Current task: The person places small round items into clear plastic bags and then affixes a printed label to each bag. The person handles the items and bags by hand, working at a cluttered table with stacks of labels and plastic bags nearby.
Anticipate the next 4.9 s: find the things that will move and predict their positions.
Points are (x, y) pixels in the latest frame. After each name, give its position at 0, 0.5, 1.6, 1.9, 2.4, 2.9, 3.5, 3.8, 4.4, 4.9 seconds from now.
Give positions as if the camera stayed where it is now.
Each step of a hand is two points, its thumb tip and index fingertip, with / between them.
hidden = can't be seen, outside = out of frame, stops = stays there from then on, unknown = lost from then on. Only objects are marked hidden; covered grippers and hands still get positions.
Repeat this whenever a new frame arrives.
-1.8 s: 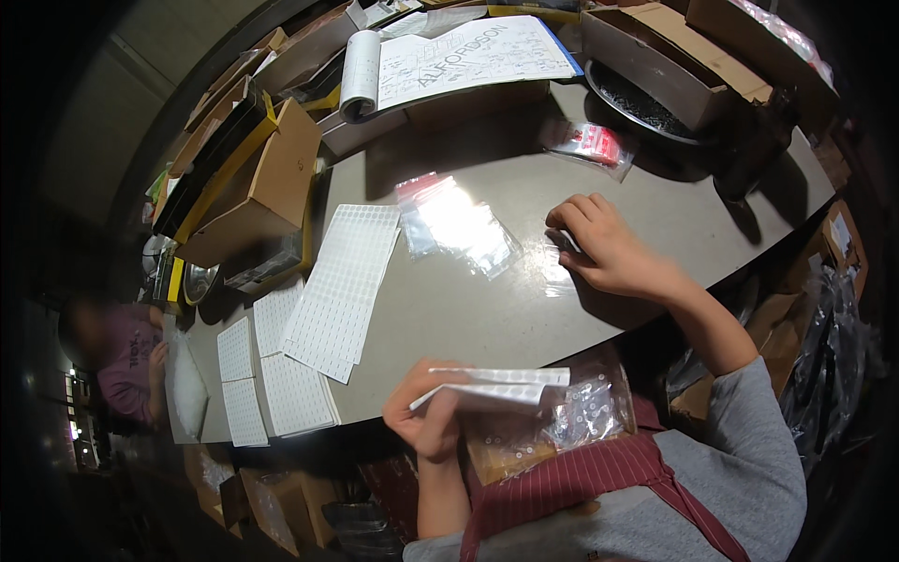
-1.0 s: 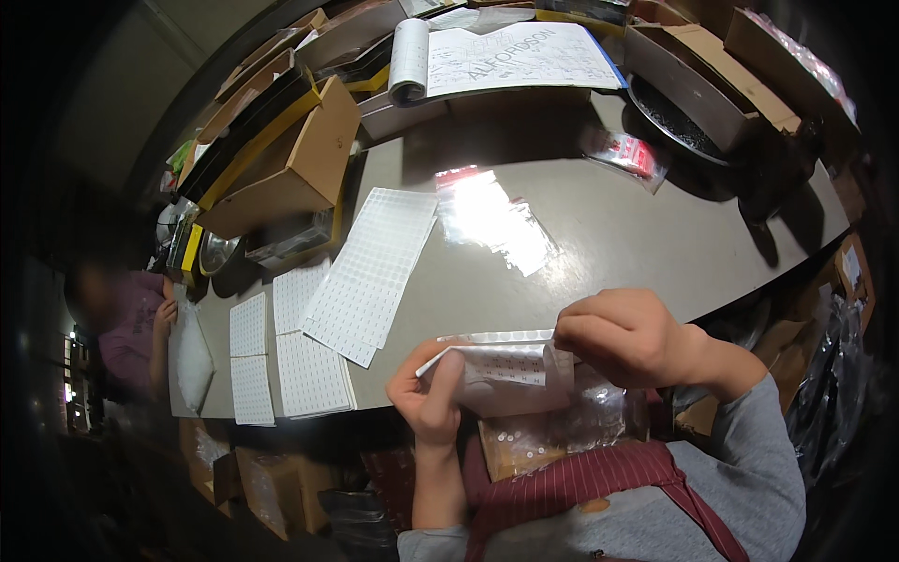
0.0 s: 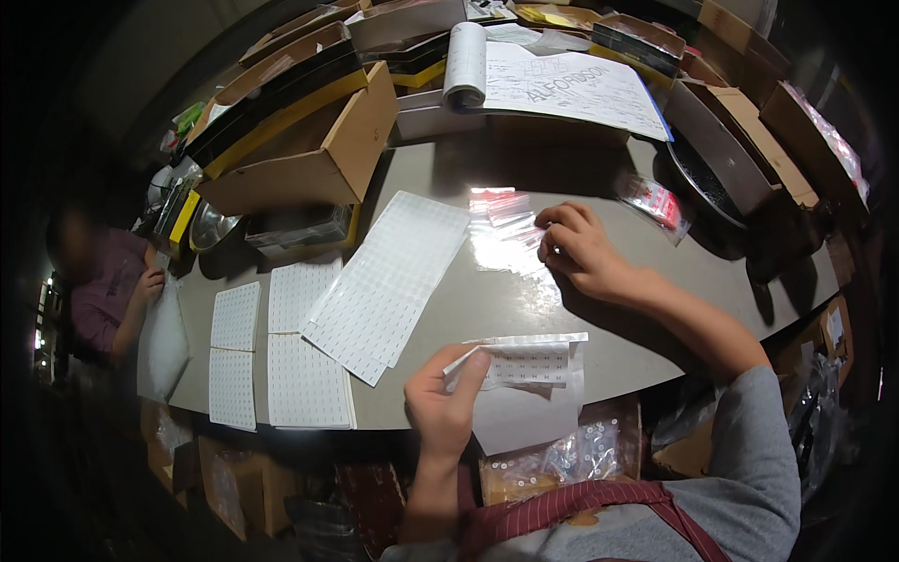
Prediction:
folded white label sheet: (525, 379) (530, 383) (569, 401) (585, 400) (576, 401) (567, 414) (570, 422) (568, 418) (514, 443) (533, 424)
small clear zip bag: (539, 281) (605, 334) (605, 334) (605, 334) (605, 334) (605, 334) (605, 334) (605, 334) (591, 362) (625, 418)
small clear zip bag: (523, 253) (547, 247) (628, 272) (626, 294) (634, 307) stops
left hand: (478, 357)/(481, 349) (489, 360)/(491, 351) (531, 392)/(532, 378) (551, 387)/(553, 375) (543, 378)/(542, 363) (542, 387)/(538, 384) (552, 392)/(541, 390) (543, 392)/(533, 394) (453, 433)/(457, 424) (487, 427)/(484, 412)
right hand: (549, 262)/(548, 245) (569, 253)/(566, 237) (616, 255)/(615, 217) (604, 288)/(590, 262) (600, 364)/(595, 335) (592, 411)/(582, 365) (593, 400)/(587, 374) (602, 380)/(602, 362) (598, 362)/(600, 303) (616, 389)/(604, 361)

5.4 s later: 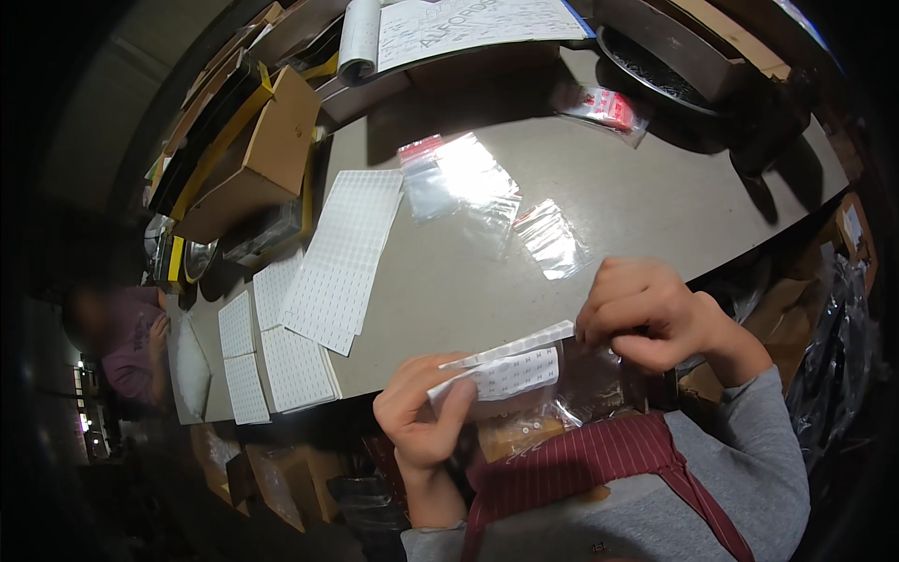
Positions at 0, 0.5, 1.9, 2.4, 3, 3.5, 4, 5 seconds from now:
folded white label sheet: (508, 374) (531, 376) (524, 362) (537, 354) (436, 339) (501, 344) stops
left hand: (468, 383)/(465, 366) (508, 360)/(506, 342) (505, 331)/(498, 331) (495, 336)/(496, 328) (368, 352)/(375, 333) (478, 324)/(473, 317) (476, 304)/(471, 312) (455, 296)/(458, 307)
right hand: (620, 349)/(599, 339) (559, 349)/(534, 327) (554, 335)/(536, 310) (565, 229)/(550, 206) (577, 339)/(561, 323) (548, 319)/(510, 298) (528, 310)/(503, 289) (514, 257)/(495, 239)

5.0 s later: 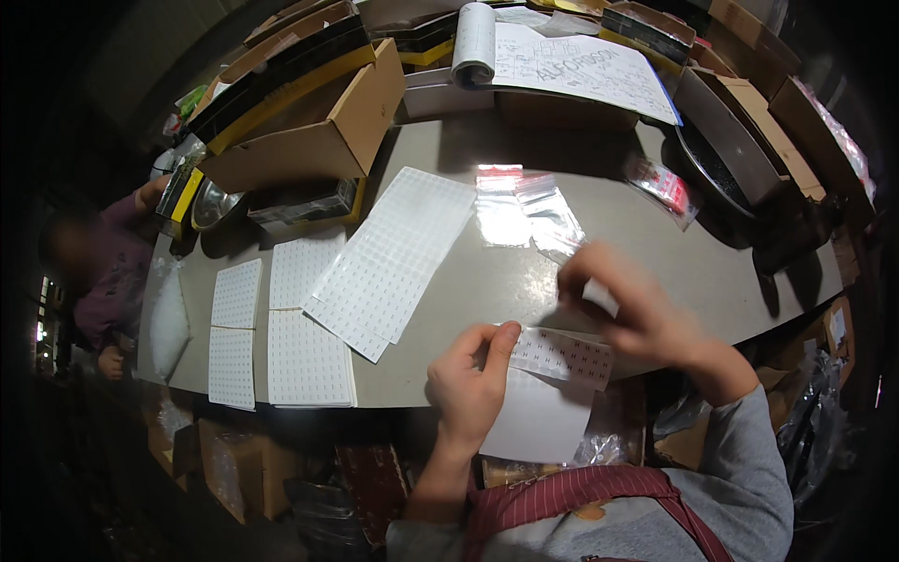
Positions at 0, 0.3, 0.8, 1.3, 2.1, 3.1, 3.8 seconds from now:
folded white label sheet: (548, 379) (550, 378) (566, 420) (573, 384) (580, 394) (547, 387) (561, 376)
small clear zip bag: (558, 230) (555, 228) (563, 290) (582, 278) (578, 275) hidden hidden
left hand: (512, 327)/(506, 339) (517, 337)/(512, 343) (576, 378)/(566, 377) (543, 360)/(545, 352) (545, 366)/(545, 358) (491, 363)/(499, 350) (527, 354)/(523, 346)
right hand: (583, 305)/(574, 285) (575, 260)/(575, 255) (562, 284)/(566, 282) (580, 311)/(580, 294) (603, 291)/(599, 281) (617, 356)/(619, 341) (575, 277)/(557, 252)

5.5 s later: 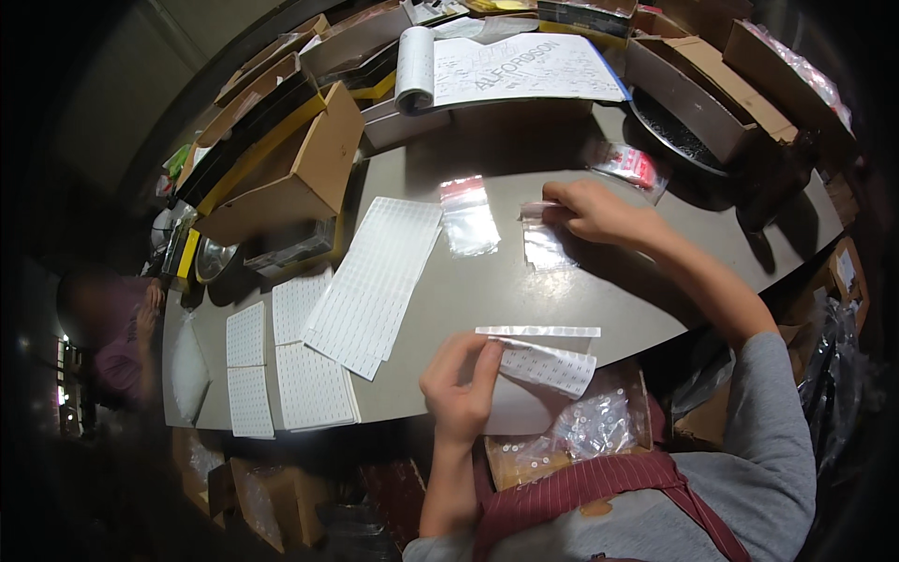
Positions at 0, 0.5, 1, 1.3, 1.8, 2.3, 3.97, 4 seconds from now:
folded white label sheet: (537, 371) (535, 361) (533, 366) (518, 371) (516, 371) (513, 369) (504, 365) (503, 364)
small clear zip bag: (551, 239) (564, 209) (593, 245) (593, 245) (593, 245) (593, 245) (559, 219) (557, 219)
small bunch of clear zip bags: (541, 235) (511, 215) stops
left hand: (492, 349)/(490, 343) (484, 337)/(481, 335) (477, 336)/(478, 344) stops
right hand: (556, 213)/(553, 203) (572, 215)/(535, 160) (548, 325)/(544, 301) (544, 345)/(530, 320) (545, 341)/(532, 323) (547, 350)/(536, 329) (570, 210)/(569, 202) (569, 212)/(568, 202)

